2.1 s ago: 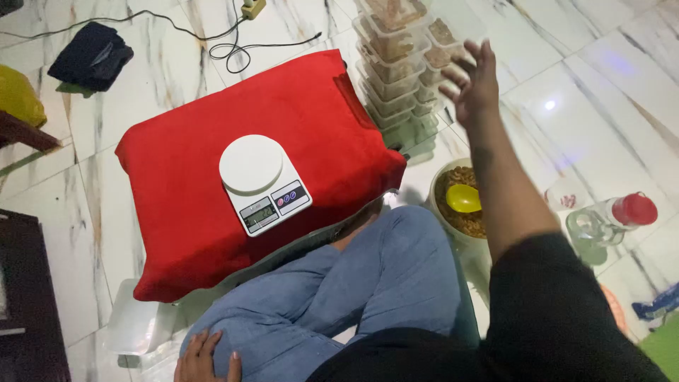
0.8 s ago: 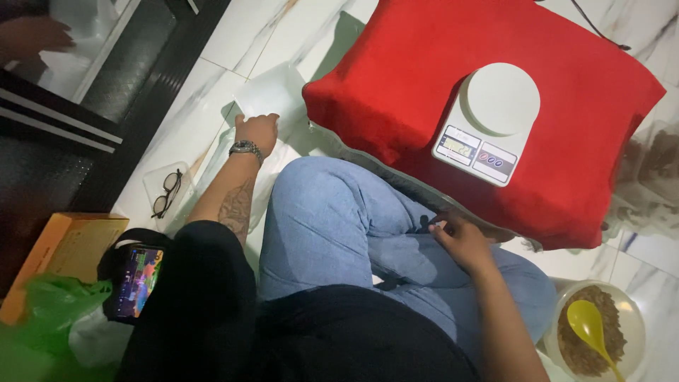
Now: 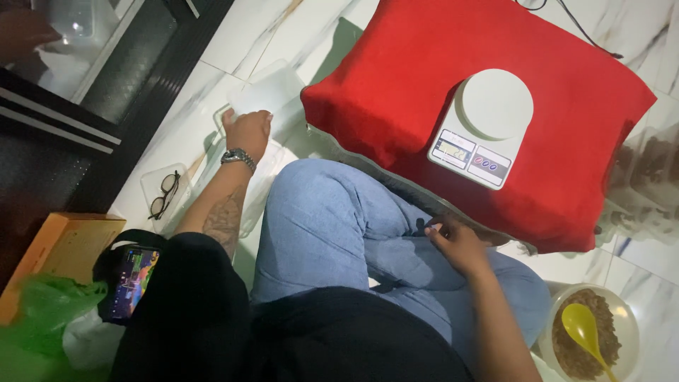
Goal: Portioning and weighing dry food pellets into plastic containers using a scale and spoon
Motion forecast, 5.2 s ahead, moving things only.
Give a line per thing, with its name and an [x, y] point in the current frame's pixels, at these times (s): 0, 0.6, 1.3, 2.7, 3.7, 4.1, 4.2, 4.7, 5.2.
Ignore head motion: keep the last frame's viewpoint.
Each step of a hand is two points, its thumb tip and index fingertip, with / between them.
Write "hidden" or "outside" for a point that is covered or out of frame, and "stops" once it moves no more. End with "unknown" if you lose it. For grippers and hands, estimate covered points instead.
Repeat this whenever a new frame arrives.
clear plastic container: [265, 98] [358, 134] [376, 154] [512, 104] stops
yellow plastic spoon: [586, 334] [586, 334] [586, 334] [586, 334] [586, 334] [586, 334] [586, 334] [590, 338] [585, 351]
left hand: [268, 116]/[268, 118] [337, 177]/[336, 179] [350, 187]/[348, 184] [457, 137]/[472, 102] [430, 177]/[430, 136] [431, 177]/[429, 136] [430, 177]/[431, 137] [426, 179]/[428, 141] [426, 178]/[428, 142]
right hand: [429, 231]/[431, 226] [457, 215]/[463, 212] [484, 191]/[493, 171] [483, 197]/[488, 181] [474, 196]/[484, 180] [476, 200]/[490, 179] [485, 209]/[509, 192] [608, 363]/[626, 357] outside/[613, 378]

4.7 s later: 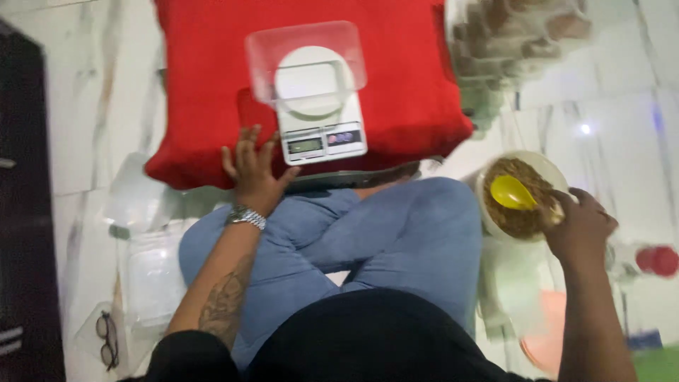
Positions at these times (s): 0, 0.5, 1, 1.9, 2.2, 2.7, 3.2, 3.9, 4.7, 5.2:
yellow plastic spoon: [520, 196] [528, 207] [579, 201] [538, 208] [527, 206] [528, 206] [528, 202] [445, 101] [346, 45] [557, 161]
right hand: [539, 209]/[551, 193] [554, 226]/[556, 215] [606, 222]/[598, 209] [558, 233]/[556, 223] [550, 234]/[549, 223] [550, 234]/[549, 222] [549, 235]/[549, 223] [486, 135]/[492, 124] [389, 85]/[367, 64] [589, 173]/[600, 179]

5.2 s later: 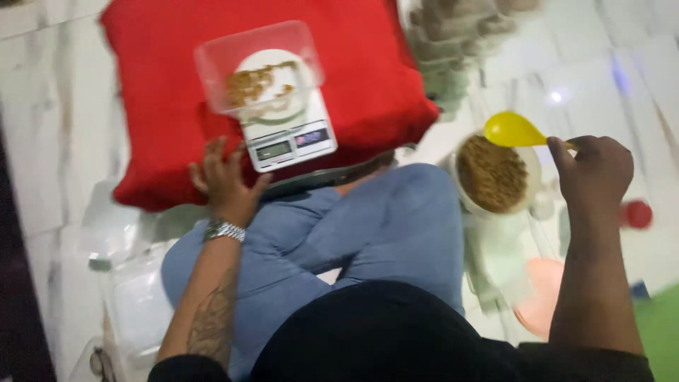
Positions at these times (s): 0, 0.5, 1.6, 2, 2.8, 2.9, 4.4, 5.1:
yellow plastic spoon: [522, 133] [514, 177] [508, 178] [509, 176] [479, 138] [453, 127] [298, 66] [509, 168]
left hand: [271, 175]/[244, 146] [277, 174]/[243, 147] [273, 175]/[241, 147] [273, 175]/[241, 146] [275, 178]/[239, 146] [274, 179]/[239, 147] [269, 176]/[243, 145] [244, 167]/[217, 142]
right hand: [553, 140]/[565, 145] [528, 179]/[537, 185] [539, 190]/[540, 200] [540, 190]/[540, 200] [522, 158]/[524, 155] [503, 146]/[502, 140] [349, 96]/[340, 75] [546, 194]/[544, 186]

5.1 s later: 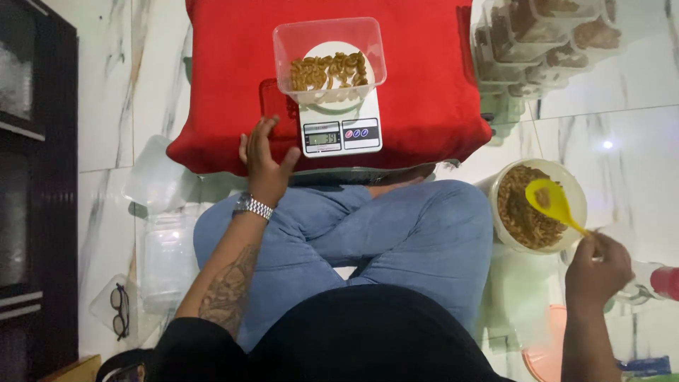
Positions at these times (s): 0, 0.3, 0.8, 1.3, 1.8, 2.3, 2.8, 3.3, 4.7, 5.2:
clear plastic container: [330, 60] [330, 60] [327, 62] [323, 110] [341, 204] [347, 200] [347, 203] [351, 201] [345, 209] [350, 208]
yellow plastic spoon: [555, 206] [542, 214] stops
clear plastic lid: [170, 260] [170, 260] [170, 260] [170, 260] [170, 260] [170, 260] [170, 260] [170, 260] [287, 190] [349, 202]
left hand: [298, 150]/[277, 121] [292, 121]/[256, 87] [306, 106]/[292, 75] [288, 158]/[284, 152] [310, 235]/[308, 231] [318, 236]/[315, 228] [320, 246]/[317, 229] [220, 236]/[206, 218] [291, 243]/[283, 186] [340, 243]/[353, 195]
right hand: [590, 240]/[590, 232] [571, 238]/[583, 224] unknown

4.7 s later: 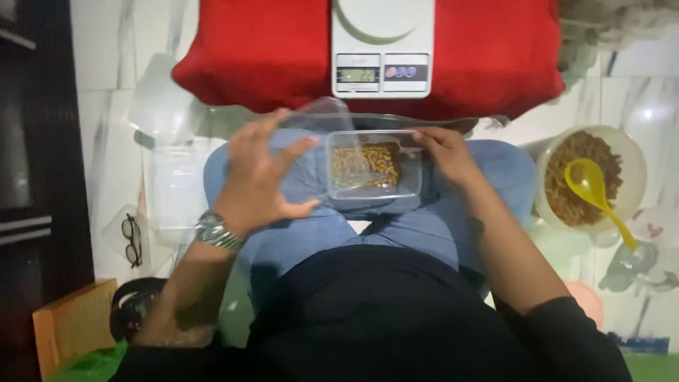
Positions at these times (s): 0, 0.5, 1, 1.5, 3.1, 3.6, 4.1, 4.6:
clear plastic container: [375, 168] [382, 167] [383, 166] [380, 167] outside outside outside outside
clear plastic lid: [316, 143] [383, 161] [382, 163] [380, 164] outside outside outside outside
left hand: [316, 203]/[313, 138] [367, 205]/[388, 154] [375, 205]/[389, 154] [375, 204]/[390, 154] [266, 189]/[249, 163] unknown
right hand: [407, 135]/[401, 131] [422, 134]/[405, 129] [415, 150]/[402, 130] [412, 153]/[402, 128] outside outside outside [501, 98]/[493, 105]

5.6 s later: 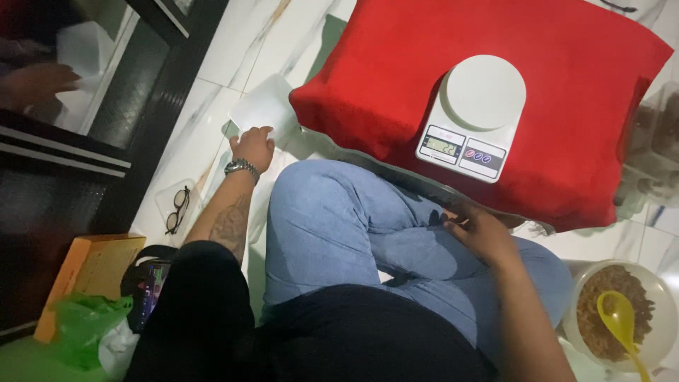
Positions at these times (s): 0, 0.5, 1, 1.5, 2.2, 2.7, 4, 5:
clear plastic container: [263, 109] [264, 107] [242, 92] [340, 137] [349, 132] [479, 79] [501, 78] [501, 78]
left hand: [271, 140]/[271, 129] [264, 134]/[267, 131] [262, 124]/[254, 125] [343, 171]/[330, 176] [335, 173]/[332, 170] [445, 118]/[450, 111] [424, 162]/[421, 128] [423, 161]/[420, 129]
right hand: [446, 223]/[450, 210] [442, 225]/[451, 219] [458, 213]/[469, 205] [478, 189]/[495, 163] [479, 182]/[490, 161] [478, 185]/[486, 162] stops

